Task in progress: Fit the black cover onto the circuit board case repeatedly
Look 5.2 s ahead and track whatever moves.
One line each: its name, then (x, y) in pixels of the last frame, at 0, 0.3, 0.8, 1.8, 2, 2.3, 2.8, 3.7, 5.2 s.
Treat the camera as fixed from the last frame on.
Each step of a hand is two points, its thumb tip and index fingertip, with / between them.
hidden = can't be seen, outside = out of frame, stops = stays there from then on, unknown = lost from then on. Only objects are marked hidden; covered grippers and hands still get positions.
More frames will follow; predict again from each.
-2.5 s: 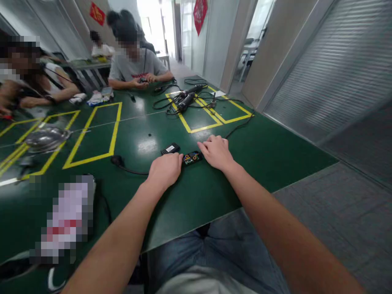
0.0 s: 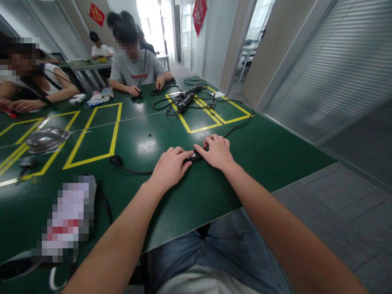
black plastic cover with white label: (192, 155) (190, 151) (177, 149) (178, 149) (178, 149) (178, 149) (175, 147) (190, 155) (191, 155)
left hand: (189, 163)/(192, 153) (186, 156)/(188, 147) (177, 153)/(176, 155) (177, 157)/(178, 160) (177, 158)/(179, 160) (177, 159)/(178, 162) (173, 152)/(173, 142) (186, 161)/(191, 153) (187, 161)/(191, 153)

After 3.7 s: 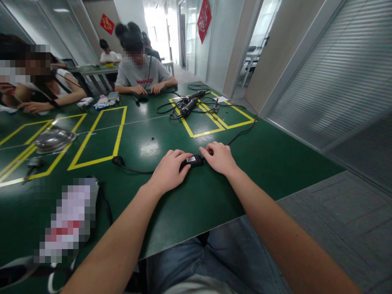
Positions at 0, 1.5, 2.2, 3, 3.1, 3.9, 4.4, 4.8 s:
black plastic cover with white label: (192, 159) (193, 159) (178, 151) stops
left hand: (189, 165)/(193, 157) (189, 165)/(194, 157) (177, 156)/(173, 147) (180, 162)/(181, 163) (181, 162)/(181, 163) (182, 162)/(181, 162) (181, 163)/(181, 161) (178, 166)/(181, 163)

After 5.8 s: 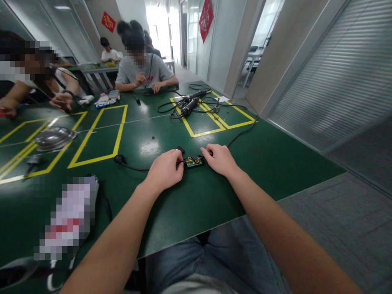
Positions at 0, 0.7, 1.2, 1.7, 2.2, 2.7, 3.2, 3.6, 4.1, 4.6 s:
black plastic cover with white label: (180, 150) (180, 150) (180, 150) (177, 152) (195, 158) (196, 159) (195, 159) (192, 157) (180, 152) (182, 151)
left hand: (179, 164)/(182, 164) (180, 165)/(182, 166) (182, 164)/(183, 166) (175, 156)/(175, 147) (192, 164)/(196, 155) (192, 165)/(198, 158) (192, 166)/(195, 158) (188, 162)/(190, 150) (177, 155)/(178, 153) (186, 163)/(180, 164)

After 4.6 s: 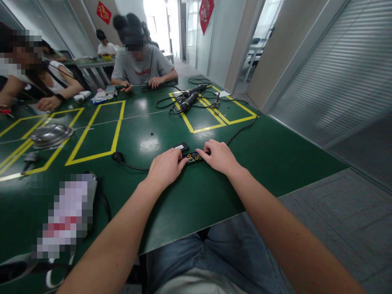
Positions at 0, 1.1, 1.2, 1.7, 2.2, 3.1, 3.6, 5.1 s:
black plastic cover with white label: (181, 148) (181, 148) (181, 148) (180, 148) (185, 145) (196, 155) (188, 145) (180, 149)
left hand: (185, 160)/(180, 161) (182, 157)/(181, 163) (183, 157)/(181, 163) (181, 154)/(180, 145) (180, 150)/(184, 144) (192, 163)/(195, 155) (183, 153)/(185, 146) (182, 154)/(179, 161)
right hand: (196, 149)/(204, 156) (201, 146)/(206, 156) (201, 146)/(206, 156) (200, 147)/(205, 155) (203, 144)/(206, 154) (197, 148)/(205, 156) (204, 144)/(205, 155) (201, 144)/(208, 155)

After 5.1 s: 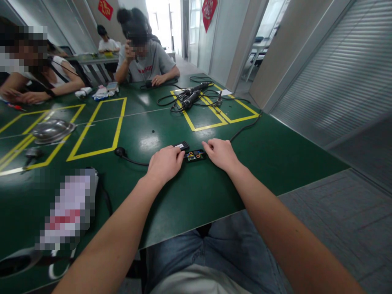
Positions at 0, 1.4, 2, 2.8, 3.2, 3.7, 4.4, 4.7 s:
black plastic cover with white label: (181, 147) (188, 146) (194, 153) (181, 148) stops
left hand: (182, 152)/(180, 159) (184, 149)/(186, 143) (191, 159)/(193, 147) (177, 151)/(176, 150) (183, 153)/(178, 157) (184, 151)/(179, 156) stops

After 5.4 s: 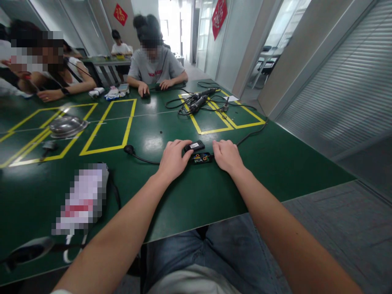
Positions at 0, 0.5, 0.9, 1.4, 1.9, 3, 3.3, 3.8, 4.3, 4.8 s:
black plastic cover with white label: (194, 146) (201, 154) (200, 155) (197, 146) (188, 148) (189, 148) (189, 148) (188, 149) (189, 150) (186, 149)
left hand: (190, 150)/(192, 143) (197, 159)/(200, 152) (196, 160)/(200, 152) (190, 150)/(191, 144) (186, 150)/(183, 154) (189, 153)/(183, 158) (189, 154)/(183, 160) (185, 152)/(187, 147) (187, 154)/(188, 150) (183, 152)/(184, 147)
right hand: (212, 142)/(212, 153) (206, 145)/(212, 156) (204, 147)/(211, 155) (209, 143)/(212, 155) (209, 144)/(213, 157) (206, 145)/(214, 158) (205, 146)/(214, 158) (209, 142)/(213, 155) stops

